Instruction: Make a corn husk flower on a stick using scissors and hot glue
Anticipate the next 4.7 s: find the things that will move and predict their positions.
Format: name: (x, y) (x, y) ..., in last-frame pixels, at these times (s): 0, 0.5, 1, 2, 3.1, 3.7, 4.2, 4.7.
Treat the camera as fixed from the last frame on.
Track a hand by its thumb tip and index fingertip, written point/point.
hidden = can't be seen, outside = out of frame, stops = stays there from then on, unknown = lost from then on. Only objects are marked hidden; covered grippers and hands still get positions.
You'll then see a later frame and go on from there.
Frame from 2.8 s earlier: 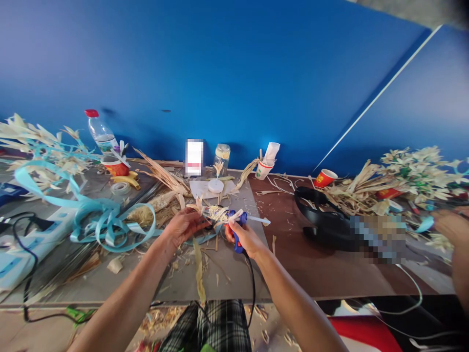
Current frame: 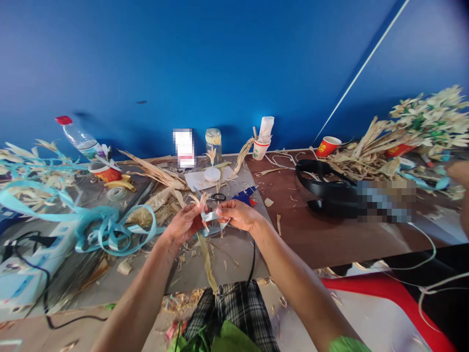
left hand: (205, 205)/(208, 211) (209, 206)/(208, 213) (203, 201)/(203, 206) (203, 208)/(207, 205) (209, 213)/(211, 215) (213, 215)/(212, 212) (211, 214)/(211, 217) (210, 210)/(211, 214)
right hand: (217, 212)/(219, 217) (207, 219)/(213, 227) (232, 194)/(230, 194) (234, 194)/(220, 190) (215, 211)/(221, 216) (207, 222)/(212, 227) stops

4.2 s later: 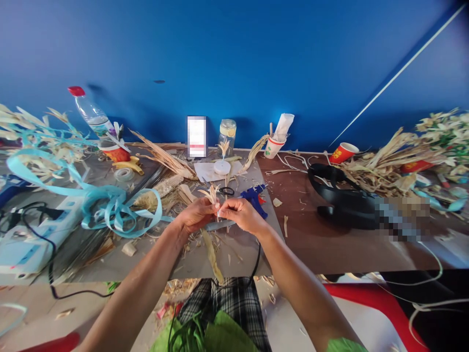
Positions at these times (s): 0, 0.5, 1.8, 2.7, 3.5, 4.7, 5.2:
corn husk flower on a stick: (213, 198) (215, 194) (226, 184) (217, 194) (222, 194) (214, 194) (213, 192)
left hand: (222, 207)/(220, 209) (222, 202)/(221, 206) (215, 206)/(225, 193) (220, 199)/(219, 198) (212, 192)/(222, 198) (222, 200)/(219, 198) (219, 201)/(219, 200)
right hand: (218, 213)/(221, 219) (218, 212)/(221, 218) (230, 201)/(234, 205) (222, 206)/(226, 213) (218, 209)/(220, 216) stops

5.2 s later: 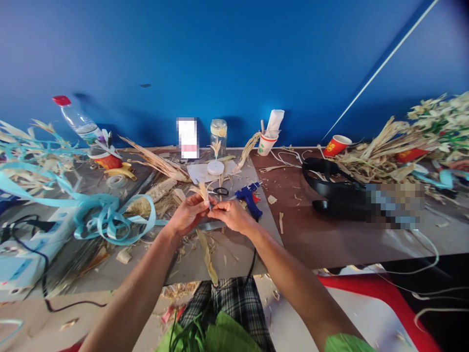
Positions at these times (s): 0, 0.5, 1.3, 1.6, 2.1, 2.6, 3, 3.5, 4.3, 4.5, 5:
corn husk flower on a stick: (204, 195) (216, 188) (208, 194) (208, 194) (206, 192) (204, 191) (210, 185) (202, 191) (206, 193) stops
light blue ribbon: (212, 225) (214, 224) (215, 218) (216, 218) (216, 219) (216, 219) (218, 213) (214, 219) stops
left hand: (210, 203)/(212, 202) (207, 202)/(215, 197) (213, 205)/(213, 211) (213, 202)/(215, 207) (210, 200)/(211, 202) (210, 200)/(214, 194) (208, 196)/(211, 191) (207, 194)/(209, 194) (210, 198)/(215, 196) stops
right hand: (209, 213)/(211, 220) (212, 208)/(215, 217) (216, 210)/(223, 214) (214, 206)/(219, 212) (215, 204)/(218, 211) (215, 206)/(214, 209) (221, 198)/(221, 202) (214, 203)/(218, 210) (216, 198)/(221, 206) (219, 196)/(226, 204) (215, 200)/(217, 207)

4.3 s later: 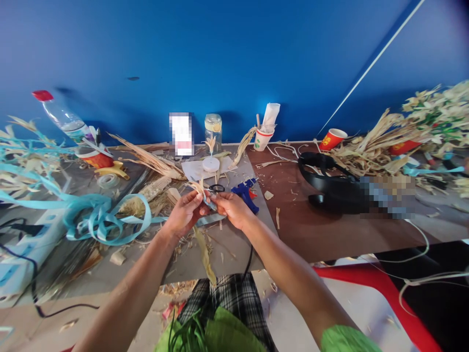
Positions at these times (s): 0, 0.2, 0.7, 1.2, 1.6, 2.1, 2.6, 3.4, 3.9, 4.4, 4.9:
blue hot glue gun: (245, 192) (245, 192) (245, 192) (245, 192) (245, 192) (245, 192) (243, 191) (242, 191) (255, 205) (238, 205) (235, 206)
light blue ribbon: (211, 217) (212, 215) (211, 215) (213, 212) (213, 212) (213, 211) (218, 209) (217, 211) (216, 210) (206, 215) (204, 216)
left hand: (205, 196)/(209, 193) (205, 195)/(209, 193) (206, 196)/(209, 196) (205, 197)/(209, 196) (204, 195)/(208, 193) (203, 194)/(206, 192) (202, 194)/(205, 192) (203, 197)/(207, 193) (201, 195)/(204, 197) (197, 193)/(198, 198) (197, 194)/(198, 200)
right hand: (210, 196)/(216, 204) (214, 193)/(221, 202) (210, 198)/(212, 205) (214, 196)/(221, 201) (214, 194)/(222, 200) (216, 191)/(213, 196) (236, 175)/(233, 172) (240, 201)/(246, 186) (253, 199)/(247, 200) (237, 208)/(235, 220) (233, 211)/(236, 222)

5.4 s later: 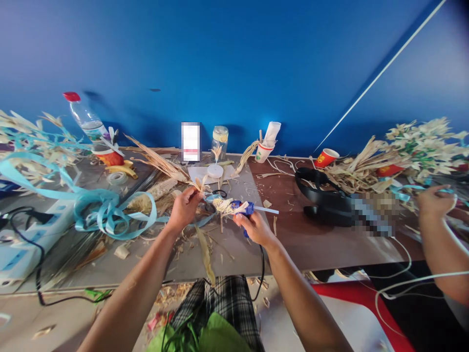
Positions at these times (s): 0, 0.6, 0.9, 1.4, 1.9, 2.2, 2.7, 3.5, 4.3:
blue hot glue gun: (240, 209) (242, 208) (244, 208) (243, 208) (253, 195) stops
corn husk flower on a stick: (201, 188) (202, 188) (201, 188) (198, 186) (199, 190) (203, 191) (206, 190) (206, 194) (212, 200)
light blue ribbon: (208, 217) (209, 218) (208, 218) (207, 217) (219, 210) (220, 216) (212, 219) (214, 216) (221, 214)
left hand: (202, 194)/(202, 200) (204, 196)/(204, 202) (203, 194)/(202, 201) (201, 193)/(201, 198) (204, 194)/(207, 192) (206, 199)/(210, 196) (212, 198)/(209, 200) (213, 199)/(208, 202) (219, 206)/(217, 203)
right hand: (237, 214)/(239, 224) (238, 213)/(240, 224) (241, 212)/(243, 226) (240, 212)/(242, 224) (253, 202)/(259, 188) (221, 199)/(216, 205) (214, 210)/(214, 211) (215, 203)/(216, 212) (223, 192)/(221, 199)

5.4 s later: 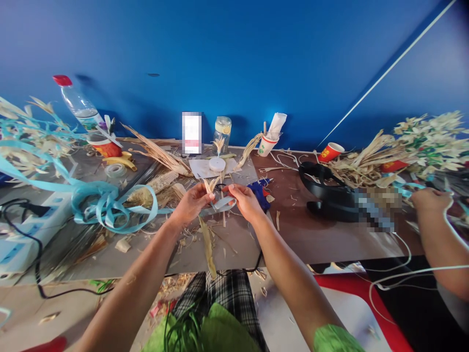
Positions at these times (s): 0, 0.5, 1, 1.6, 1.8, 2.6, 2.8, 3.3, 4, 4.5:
corn husk flower on a stick: (210, 189) (201, 182) (203, 186) (199, 182) stops
black-handled scissors: (222, 188) (222, 188) (226, 184) (230, 180) (244, 174) (237, 213) (238, 214) (236, 214) stops
left hand: (217, 195)/(214, 192) (205, 188)/(203, 191) (206, 191)/(205, 193) (204, 188)/(204, 189) (204, 187)/(205, 188) (203, 185)/(203, 186) (203, 185)/(203, 188) (206, 188)/(207, 191) stops
right hand: (229, 186)/(223, 191) (231, 182)/(229, 179) (215, 195)/(217, 188) (224, 183)/(225, 178) (244, 182)/(234, 179) (242, 222)/(233, 219) (243, 224)/(233, 220) (239, 223)/(228, 219) stops

